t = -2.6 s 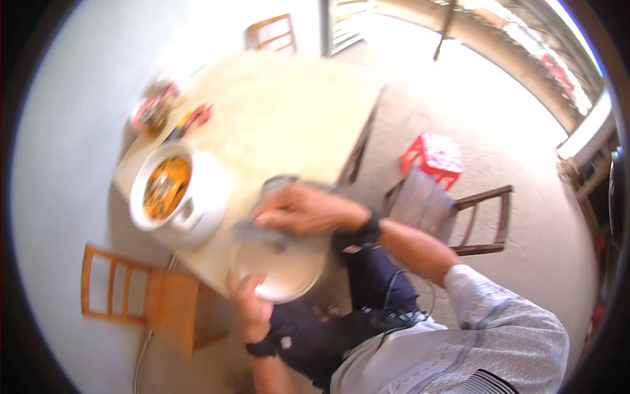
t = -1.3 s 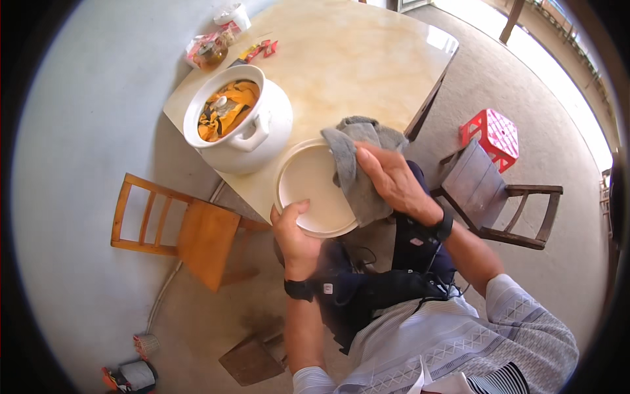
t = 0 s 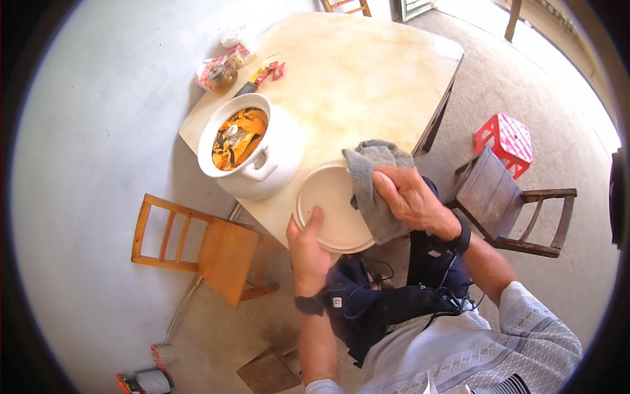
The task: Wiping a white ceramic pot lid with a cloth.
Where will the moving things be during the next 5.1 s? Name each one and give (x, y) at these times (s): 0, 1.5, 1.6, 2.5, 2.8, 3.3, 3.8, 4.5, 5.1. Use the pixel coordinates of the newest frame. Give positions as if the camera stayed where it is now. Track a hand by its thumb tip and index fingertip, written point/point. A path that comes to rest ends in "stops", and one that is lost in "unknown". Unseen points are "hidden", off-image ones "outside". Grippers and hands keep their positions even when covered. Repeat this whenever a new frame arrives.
white ceramic pot lid: (335, 208) (320, 212) (319, 213) (338, 203) (348, 203) (337, 172) (358, 202) (321, 202) (327, 220)
gray cloth: (375, 185) (375, 184) (373, 184) (385, 187) (381, 164) (390, 167) (377, 171) (368, 188) (369, 173)
left hand: (317, 207)/(314, 190) (306, 211)/(301, 195) (305, 212)/(300, 196) (318, 209)/(315, 196) (327, 195)/(327, 176) (324, 185)/(321, 168) (338, 203)/(336, 186) (301, 206)/(299, 191) (304, 207)/(301, 193)
right hand: (370, 175)/(369, 182) (366, 188)/(359, 191) (365, 190)/(359, 193) (381, 190)/(376, 184) (380, 133)/(384, 144) (398, 148)/(394, 137) (370, 153)/(367, 148) (367, 182)/(361, 192) (335, 158)/(351, 179)

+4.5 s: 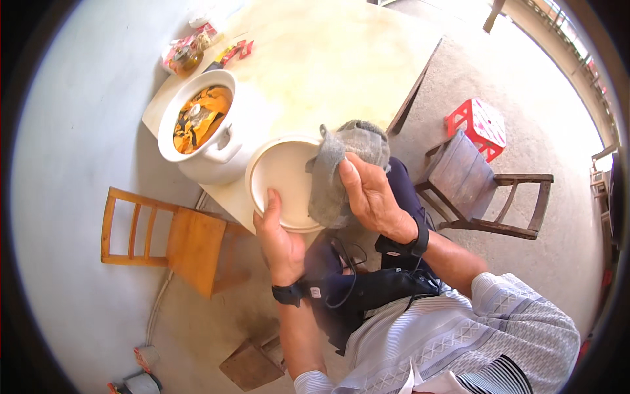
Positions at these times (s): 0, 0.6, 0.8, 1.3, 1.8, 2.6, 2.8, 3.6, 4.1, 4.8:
white ceramic pot lid: (290, 183) (298, 202) (280, 192) (307, 194) (290, 186) (286, 183) (287, 180) (291, 188) (306, 215) (287, 186)
gray cloth: (342, 167) (342, 151) (339, 156) (335, 161) (341, 163) (336, 159) (335, 162) (335, 156) (332, 169) (333, 161)
left hand: (269, 188)/(266, 173) (272, 190)/(269, 175) (259, 196)/(259, 180) (282, 192)/(276, 172) (273, 190)/(269, 172) (272, 190)/(264, 171) (275, 189)/(267, 171) (273, 191)/(268, 173) (279, 214)/(276, 189) (270, 208)/(251, 184)
right hand: (341, 160)/(334, 171) (307, 135)/(323, 158) (319, 154)/(326, 161) (313, 145)/(324, 143) (336, 162)/(336, 158) (330, 155)/(329, 148) (330, 158)/(331, 142) (322, 155)/(331, 146) (311, 170)/(310, 152) (315, 146)/(326, 145)

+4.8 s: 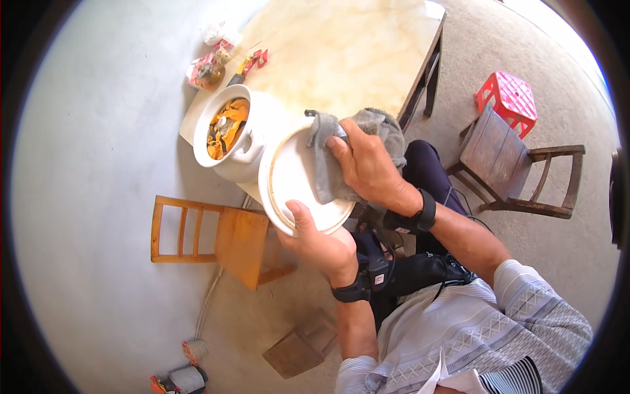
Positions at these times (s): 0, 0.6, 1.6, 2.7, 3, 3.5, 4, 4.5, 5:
white ceramic pot lid: (303, 179) (314, 198) (294, 181) (282, 188) (277, 174) (256, 194) (278, 209) (303, 194) (315, 185)
gray cloth: (346, 153) (328, 163) (341, 182) (333, 178) (339, 184) (331, 132) (330, 157) (347, 139) (313, 163)
left hand: (286, 200)/(274, 180) (297, 215)/(281, 187) (291, 207)/(263, 189) (278, 217)/(256, 194) (268, 202)/(250, 180) (232, 231)/(226, 201) (248, 242)/(251, 207) (273, 213)/(277, 189) (292, 190)/(295, 169)
right hand: (327, 141)/(338, 139) (325, 160)/(330, 142) (318, 167)/(327, 172) (308, 159)/(318, 161) (308, 184)/(336, 188) (318, 98)/(315, 111) (338, 157)/(337, 123) (351, 125)/(349, 99) (324, 192)/(308, 176)

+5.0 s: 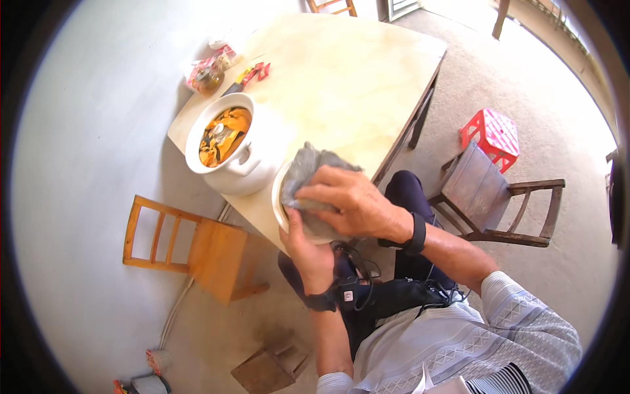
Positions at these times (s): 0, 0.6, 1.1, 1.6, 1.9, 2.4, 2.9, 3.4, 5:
white ceramic pot lid: (307, 205) (300, 205) (274, 227) (374, 217) (382, 197) (406, 123) (409, 107) (408, 104) (383, 78)
gray cloth: (315, 182) (338, 192) (358, 145) stops
left hand: (285, 207)/(287, 187) (279, 223)/(276, 203) (266, 253)/(245, 229) (380, 243)/(401, 227) (375, 217)/(384, 192) (328, 213)/(313, 181) (322, 221)/(316, 200) (322, 221)/(318, 203) (333, 217)/(329, 202)
right hand: (317, 212)/(303, 194) (356, 197)/(333, 182) (342, 155)/(338, 142) (395, 176)/(366, 163) (421, 161)/(386, 150) (445, 115)/(428, 105) (443, 101)/(430, 92) (439, 99)/(429, 91) (399, 91)/(403, 84)

